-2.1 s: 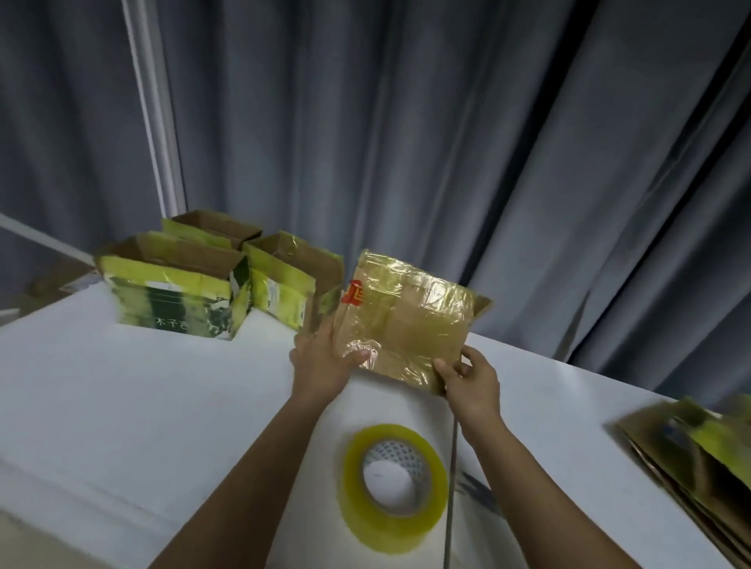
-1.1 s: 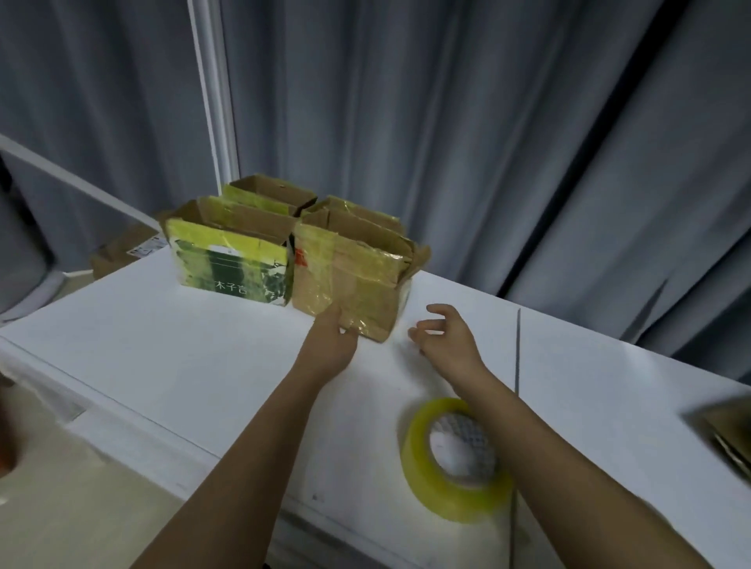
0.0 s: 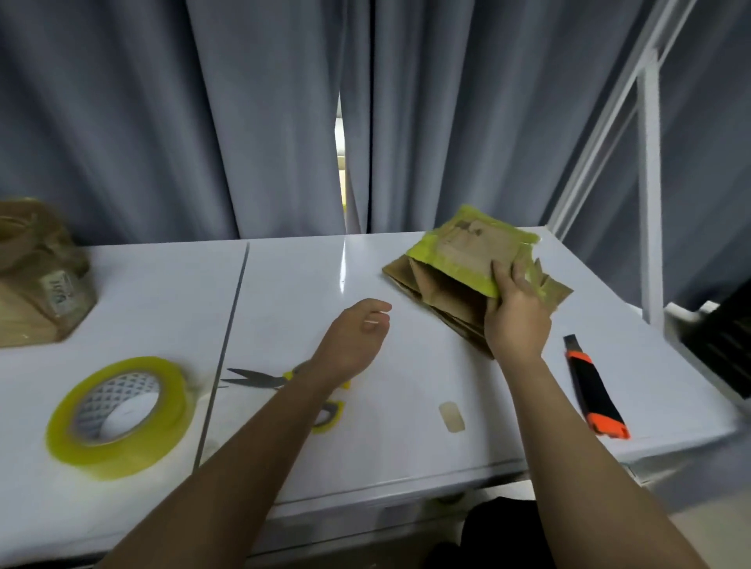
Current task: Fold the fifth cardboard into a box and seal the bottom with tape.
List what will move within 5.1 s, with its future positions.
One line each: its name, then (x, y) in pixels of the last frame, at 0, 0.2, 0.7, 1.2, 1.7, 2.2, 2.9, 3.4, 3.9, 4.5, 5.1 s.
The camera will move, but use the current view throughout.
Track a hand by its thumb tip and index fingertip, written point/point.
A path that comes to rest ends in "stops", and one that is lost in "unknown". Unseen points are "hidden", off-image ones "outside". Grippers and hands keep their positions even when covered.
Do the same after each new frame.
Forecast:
small cardboard box with white label: (472, 258) (438, 253) (258, 269) (237, 279) (198, 287) (227, 277) (241, 278) (234, 275) (245, 279) (241, 285) (242, 290)
left hand: (384, 319)/(392, 306) (391, 297)/(345, 248) (194, 216)/(202, 206) (181, 236)/(206, 228) (153, 247)/(178, 250) (176, 258)/(188, 247) (220, 298)/(206, 237) (204, 266)/(212, 238) (203, 277)/(208, 240) (202, 291)/(221, 265) (210, 272)/(180, 239)
right hand: (502, 297)/(499, 261) (488, 290)/(475, 246) (314, 278)/(312, 234) (291, 218)/(290, 206) (260, 256)/(246, 247) (319, 233)/(280, 207) (313, 234)/(288, 249) (286, 272)/(281, 263) (306, 228)/(300, 201) (301, 229)/(310, 196) (308, 277)/(317, 237)

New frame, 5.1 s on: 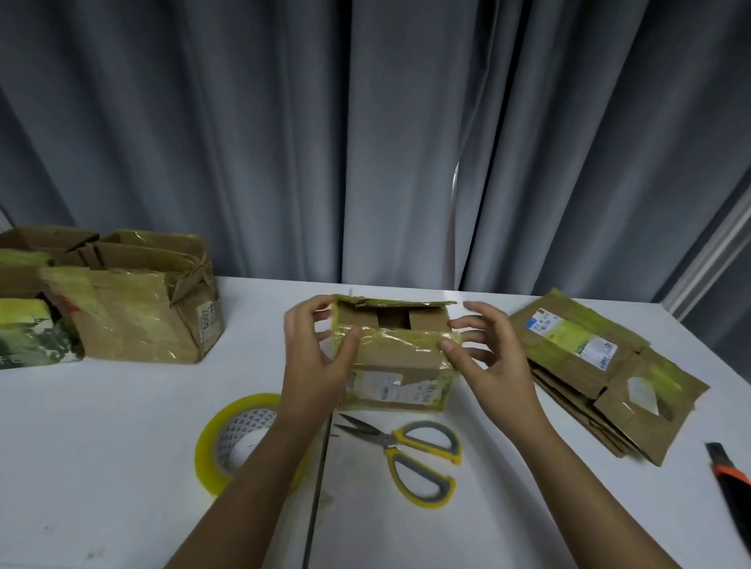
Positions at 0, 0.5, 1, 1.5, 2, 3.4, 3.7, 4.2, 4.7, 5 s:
yellow tape roll: (251, 448) (251, 448) (251, 448) (251, 448) (251, 448) (297, 449) (284, 467) (291, 467) (378, 506) outside
left hand: (356, 328)/(338, 295) (358, 330)/(368, 304) (381, 332)/(354, 286) (382, 328)/(351, 285) (342, 364)/(298, 308) (315, 469)/(286, 399) (330, 422)/(318, 399) (312, 406)/(312, 409) (321, 435)/(316, 442) (318, 455)/(308, 474)
right hand: (445, 344)/(461, 308) (437, 334)/(433, 331) (425, 321)/(421, 299) (425, 325)/(422, 303) (426, 360)/(415, 330) (324, 400)/(307, 361) (321, 411)/(295, 375) (305, 493)/(299, 459) (398, 519)/(375, 496) outside/(387, 565)

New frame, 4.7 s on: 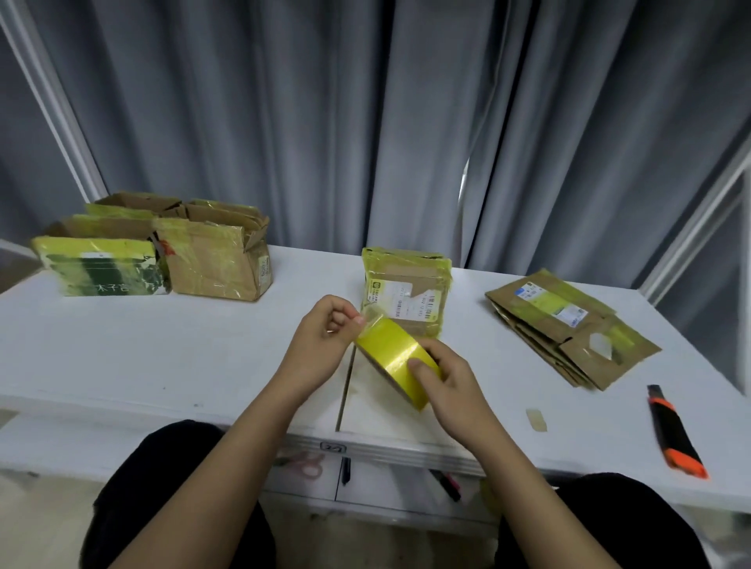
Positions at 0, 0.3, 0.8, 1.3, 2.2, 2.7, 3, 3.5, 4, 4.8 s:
yellow tape roll: (395, 358) (403, 375) (440, 390) (437, 364) (470, 226) (445, 233) (444, 234) (443, 235) (440, 236) (434, 238)
left hand: (362, 316)/(359, 319) (363, 316)/(358, 322) (373, 279)/(370, 283) (421, 257)/(417, 262) (342, 223)/(339, 228) (331, 247)/(333, 253) (342, 253)/(345, 259) (349, 251)/(351, 266) (364, 263)/(367, 284) (409, 250)/(377, 228)
right hand: (407, 360)/(395, 348) (406, 370)/(402, 365) (440, 335)/(461, 345) (463, 336)/(454, 367) (437, 191)/(451, 193) (407, 203)/(419, 201) (406, 202)/(420, 202) (404, 205)/(418, 201) (398, 208)/(413, 207) (390, 212)/(407, 212)

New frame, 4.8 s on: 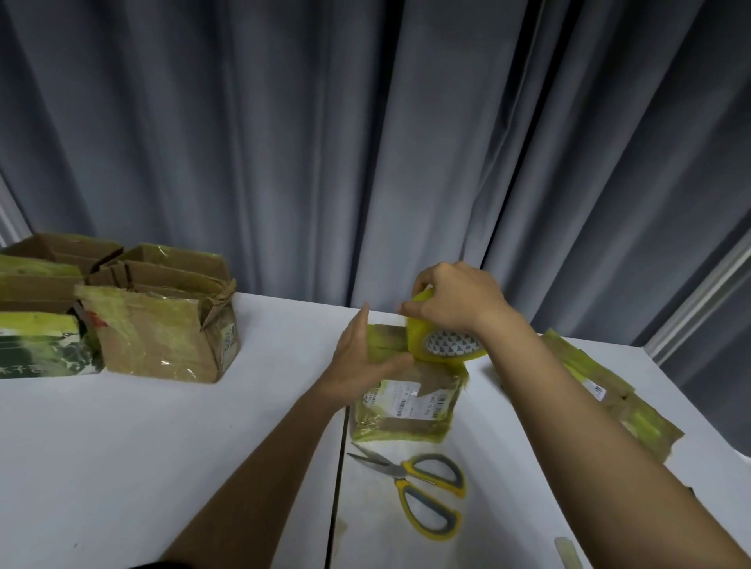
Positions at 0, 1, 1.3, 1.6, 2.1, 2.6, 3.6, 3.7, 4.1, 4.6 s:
small cardboard box with white label: (407, 387) (416, 388) (415, 388) (416, 388) (416, 382) (406, 392) (419, 370) (416, 369) (404, 348) (410, 350)
yellow tape roll: (448, 330) (542, 377) (532, 400) (518, 408) (496, 410) (487, 408) (496, 425) (482, 429) (409, 428) (357, 423)
left hand: (418, 349)/(373, 303) (416, 380)/(394, 324) (414, 380)/(390, 324) (421, 380)/(391, 323) (469, 390)/(475, 352) (437, 384)/(396, 341) (405, 364)/(409, 333) (399, 353)/(407, 332) (391, 365)/(386, 399) (377, 390)/(376, 376)
right hand: (394, 300)/(413, 294) (496, 333)/(508, 339) (488, 351)/(500, 364) (475, 358)/(487, 369) (474, 366)/(478, 369) (460, 358)/(470, 359) (474, 370)/(471, 376) (468, 367)/(465, 374) (423, 388)/(412, 383) (379, 356)/(372, 327)

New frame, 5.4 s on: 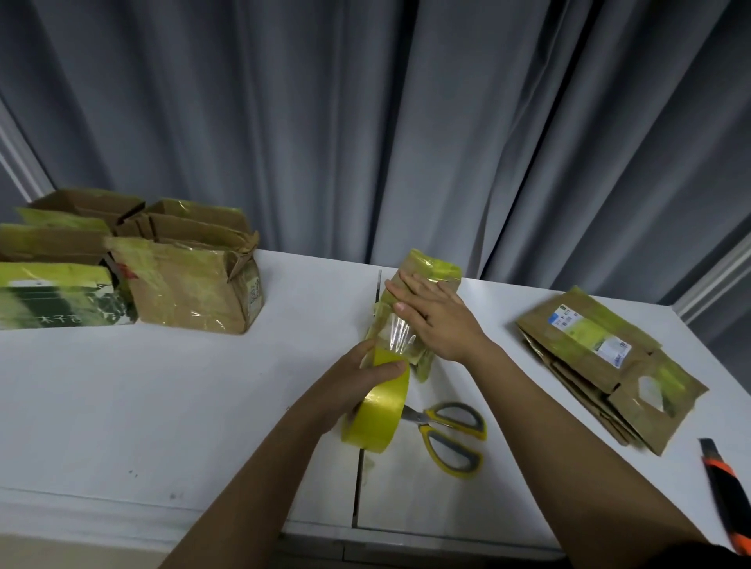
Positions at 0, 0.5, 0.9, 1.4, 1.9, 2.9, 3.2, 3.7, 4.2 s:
yellow tape roll: (378, 399) (373, 400) (378, 406) (383, 409) (383, 413) (385, 416) (380, 408) (383, 406) (366, 404)
yellow-handled scissors: (432, 427) (432, 427) (432, 427) (431, 424) (489, 404) (484, 420) (479, 390) (413, 310) (417, 296)
left hand: (408, 357)/(397, 336) (403, 361)/(397, 347) (398, 361)/(395, 351) (410, 368)/(402, 353) (407, 369)/(391, 353) (410, 375)/(398, 356) (403, 365)/(391, 347) (405, 363)/(396, 347) (396, 363)/(386, 347)
right hand: (399, 305)/(386, 280) (437, 303)/(407, 271) (449, 308)/(413, 275) (443, 437)/(448, 416) (493, 417)/(509, 406) (472, 455)/(491, 436) (471, 408)/(492, 395) (411, 323)/(422, 308) (411, 299)/(426, 293)

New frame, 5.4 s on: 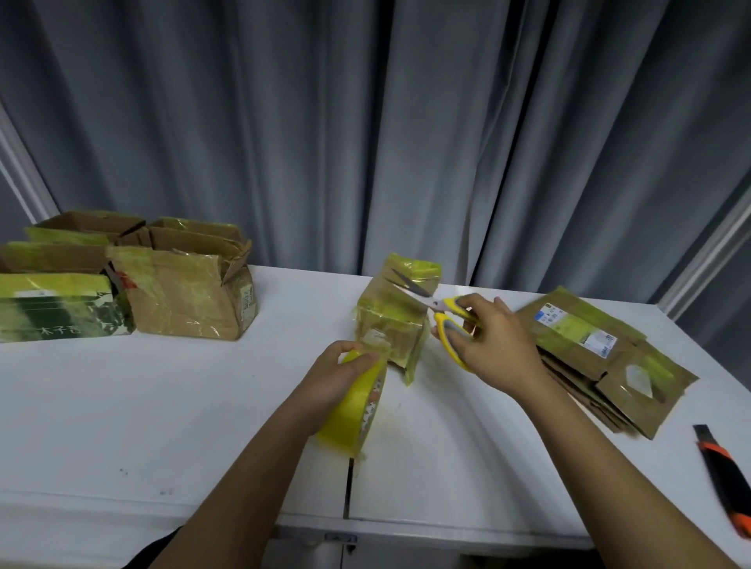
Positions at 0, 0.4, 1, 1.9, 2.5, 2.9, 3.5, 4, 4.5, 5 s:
yellow tape roll: (353, 404) (354, 405) (353, 408) (350, 408) (351, 409) (352, 408) (352, 408) (353, 408) (344, 410) (307, 408)
yellow-handled scissors: (444, 313) (462, 387) (420, 371) (420, 366) (425, 370) (424, 370) (426, 368) (428, 370) (439, 363) (431, 365)
left hand: (374, 345)/(368, 343) (376, 351)/(370, 346) (378, 356)/(371, 349) (378, 355)/(369, 346) (380, 356)/(371, 347) (379, 356)/(371, 347) (381, 357)/(372, 347) (382, 358)/(375, 348) (380, 368)/(371, 352) (358, 447)/(357, 392)
right hand: (439, 321)/(449, 308) (445, 400)/(472, 398) (402, 371)/(429, 377) (405, 379)/(435, 378) (407, 379)/(433, 378) (405, 378)/(432, 377) (408, 381)/(442, 374) (407, 379)/(441, 378) (418, 377)/(460, 362) (413, 376)/(451, 362)

